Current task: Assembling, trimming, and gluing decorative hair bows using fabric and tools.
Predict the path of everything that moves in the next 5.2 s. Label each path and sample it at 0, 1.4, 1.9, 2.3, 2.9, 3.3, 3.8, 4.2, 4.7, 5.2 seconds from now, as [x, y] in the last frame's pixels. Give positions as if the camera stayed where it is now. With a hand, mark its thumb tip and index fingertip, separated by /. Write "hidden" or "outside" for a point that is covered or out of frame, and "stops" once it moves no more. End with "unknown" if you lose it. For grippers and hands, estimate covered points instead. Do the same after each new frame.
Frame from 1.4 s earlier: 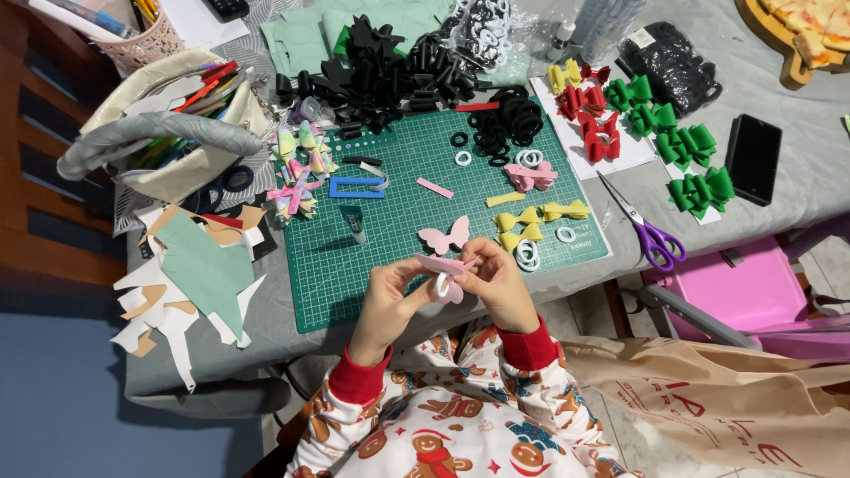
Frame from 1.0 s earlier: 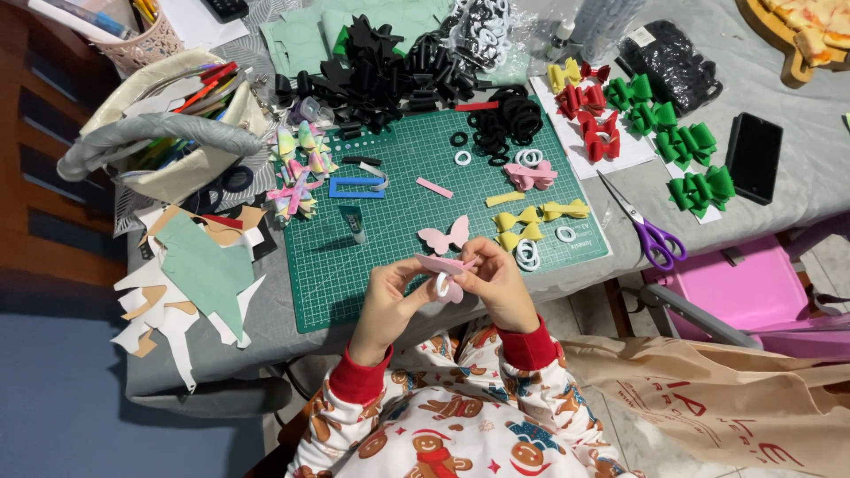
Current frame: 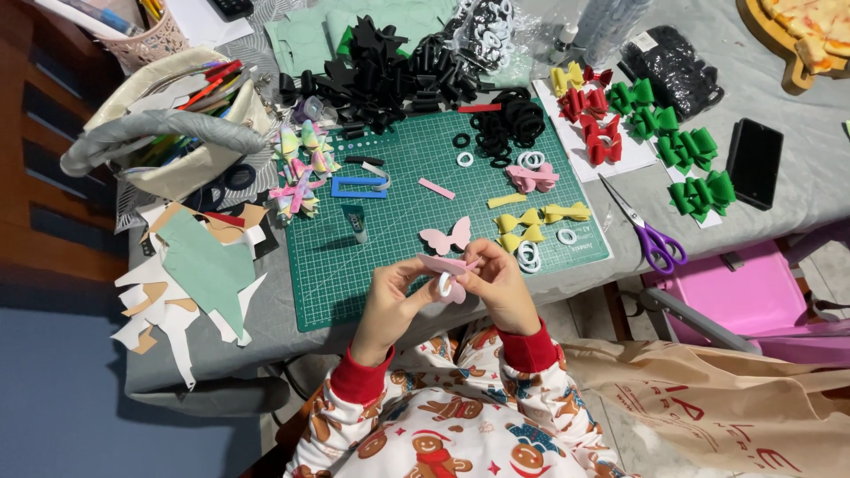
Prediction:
pink bow with white hair elastic: [448, 276] [453, 261] [455, 260] [464, 277] [465, 310] [460, 313] [469, 317] [461, 261] [466, 255] [472, 254]
left hand: [447, 282]/[455, 270] [448, 269]/[447, 252] [449, 268]/[442, 251] [458, 279]/[450, 267] [461, 306]/[462, 298] [454, 310]/[440, 296] [451, 325]/[463, 316] [449, 269]/[443, 257] [451, 267]/[445, 261] [465, 277]/[460, 266]
right hand: [460, 276]/[468, 262] [462, 260]/[474, 239] [476, 259]/[466, 251] [473, 275]/[472, 267] [467, 301]/[475, 295] [467, 308]/[473, 302] [479, 300]/[486, 308] [468, 268]/[476, 241] [469, 261]/[486, 234] [479, 263]/[504, 254]

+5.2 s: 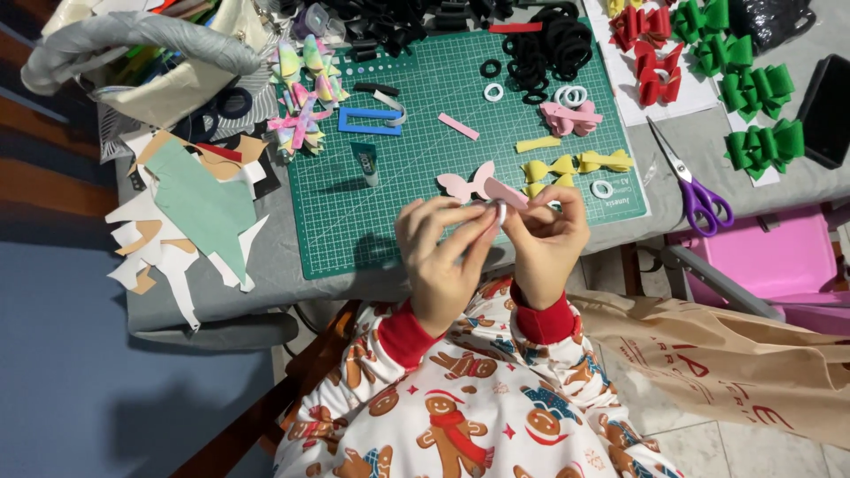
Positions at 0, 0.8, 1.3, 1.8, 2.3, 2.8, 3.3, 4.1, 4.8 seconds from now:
pink bow with white hair elastic: [503, 199] [514, 187] [496, 192] [493, 192] [489, 194] [478, 205] [471, 225] [476, 230] [483, 229]
left hand: [494, 226]/[491, 214] [496, 241]/[505, 201] [478, 206]/[481, 196] [475, 209]/[478, 194] [481, 202]/[480, 191] [475, 209]/[478, 196] [469, 231]/[477, 219] [474, 231]/[482, 220] [480, 230]/[488, 217]
right hand: [508, 209]/[538, 200] [513, 206]/[537, 181] [504, 207]/[528, 183] [500, 207]/[521, 184] [495, 205]/[517, 186] [492, 208]/[509, 189] [486, 226]/[511, 203] [675, 195]/[699, 178] [697, 221]/[715, 193]

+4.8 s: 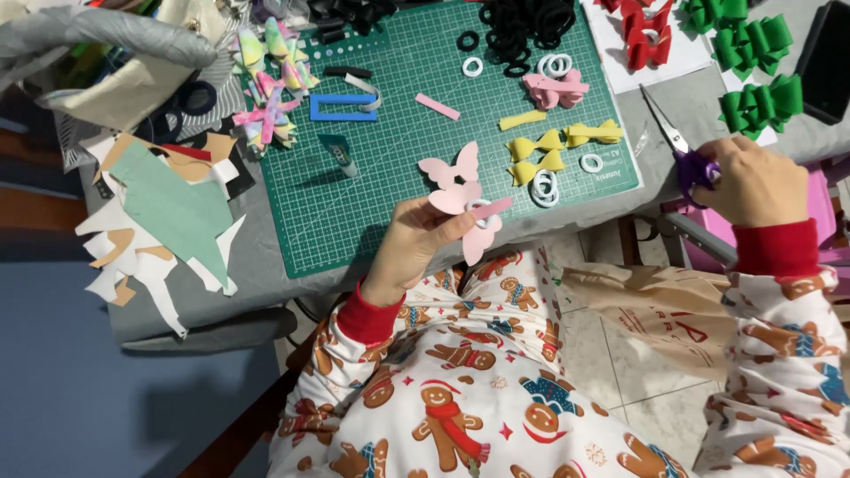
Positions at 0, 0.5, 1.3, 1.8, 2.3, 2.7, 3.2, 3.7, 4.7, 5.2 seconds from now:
pink bow with white hair elastic: [471, 218] [473, 205] [478, 203] [478, 205] [473, 201] [468, 198] [458, 195] [458, 214] [460, 252] [463, 252]
purple-handled scissors: [687, 155] [551, 315] [528, 268] [509, 257] [503, 254] [496, 247] [491, 238] [694, 155] [696, 143] [696, 143]
left hand: [469, 219]/[477, 205] [468, 207]/[476, 191] [475, 213]/[486, 197] [477, 213]/[485, 199] [477, 209]/[477, 208] [470, 205]/[471, 203] [459, 198]/[464, 194] [457, 219]/[463, 207] [475, 259]/[468, 229] [468, 251]/[467, 229]
right hand: [697, 194]/[715, 163] [520, 336]/[551, 297] [507, 310]/[549, 276] [489, 302]/[503, 261] [480, 298]/[501, 272] [476, 288]/[496, 270] [474, 278]/[491, 263] [682, 183]/[711, 170] [488, 242]/[487, 227] [483, 252]/[490, 235]

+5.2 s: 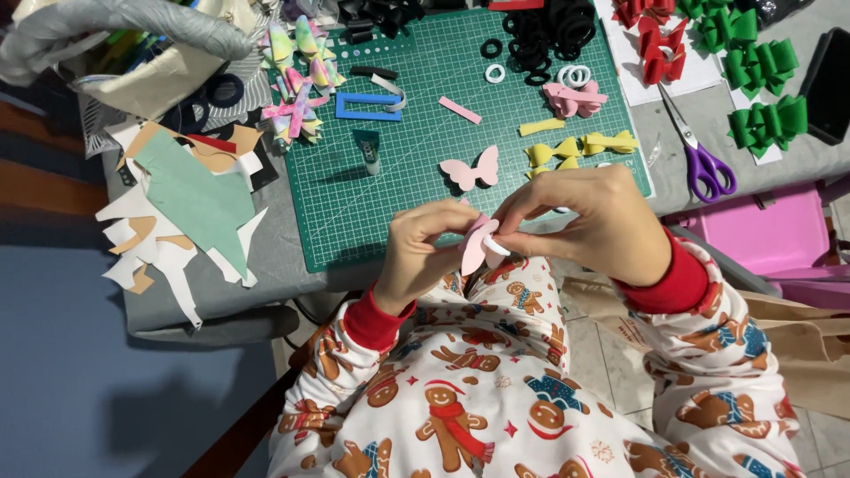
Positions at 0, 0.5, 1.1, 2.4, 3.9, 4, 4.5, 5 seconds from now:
pink bow with white hair elastic: [481, 244] [472, 242] [477, 242] [464, 227] [438, 238] [431, 241] [389, 244] [405, 248]
left hand: [484, 245]/[484, 222] [476, 240]/[477, 227] [481, 247]/[482, 226] [470, 233]/[470, 210] [448, 235]/[441, 218] [439, 235]/[432, 218] [388, 235]/[378, 221] [401, 233]/[393, 228]
right hand: [503, 243]/[510, 227] [497, 250]/[508, 236] [501, 245]/[512, 230] [489, 236]/[496, 218] [467, 239]/[468, 226] [461, 238]/[458, 226] [376, 169]/[378, 124] [378, 160]/[395, 147]

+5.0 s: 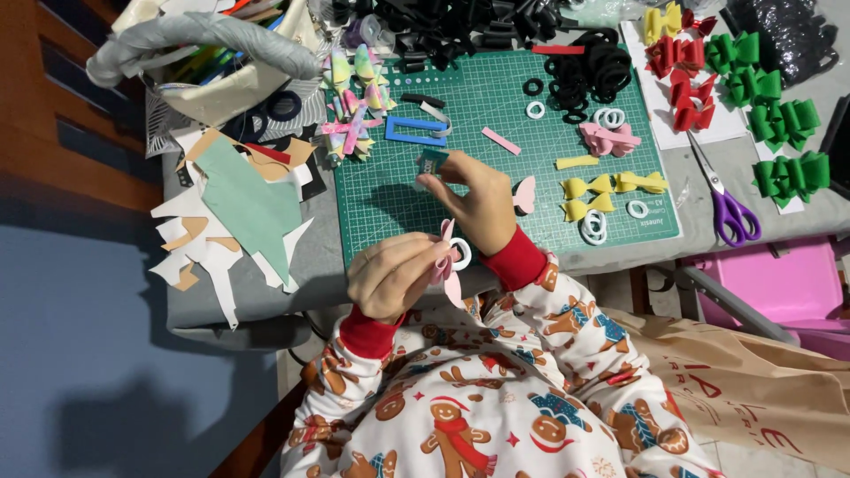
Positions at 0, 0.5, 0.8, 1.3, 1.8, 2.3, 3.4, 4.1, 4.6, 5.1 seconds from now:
pink bow with white hair elastic: [449, 262] [448, 263] [465, 272] [482, 288] [489, 293] [491, 294] [497, 300] stops
teal glue tube: [432, 162] [456, 155] [552, 191] [547, 221] [544, 227] [549, 234] [562, 246] [560, 242] [570, 250] [570, 249]
left hand: [445, 247]/[440, 242] [446, 248]/[440, 243] [472, 263]/[462, 255] [482, 279]/[478, 268] [485, 284]/[486, 272] [491, 286]/[490, 275] [494, 299]/[496, 286] stops
right hand: [421, 179]/[438, 168] [447, 170]/[453, 153] [576, 179]/[564, 165] [574, 202]/[558, 208] [566, 212]/[547, 216] [568, 221]/[555, 216] [572, 234]/[568, 230] [572, 228]/[569, 225] [583, 240]/[577, 233] [585, 239]/[576, 233]

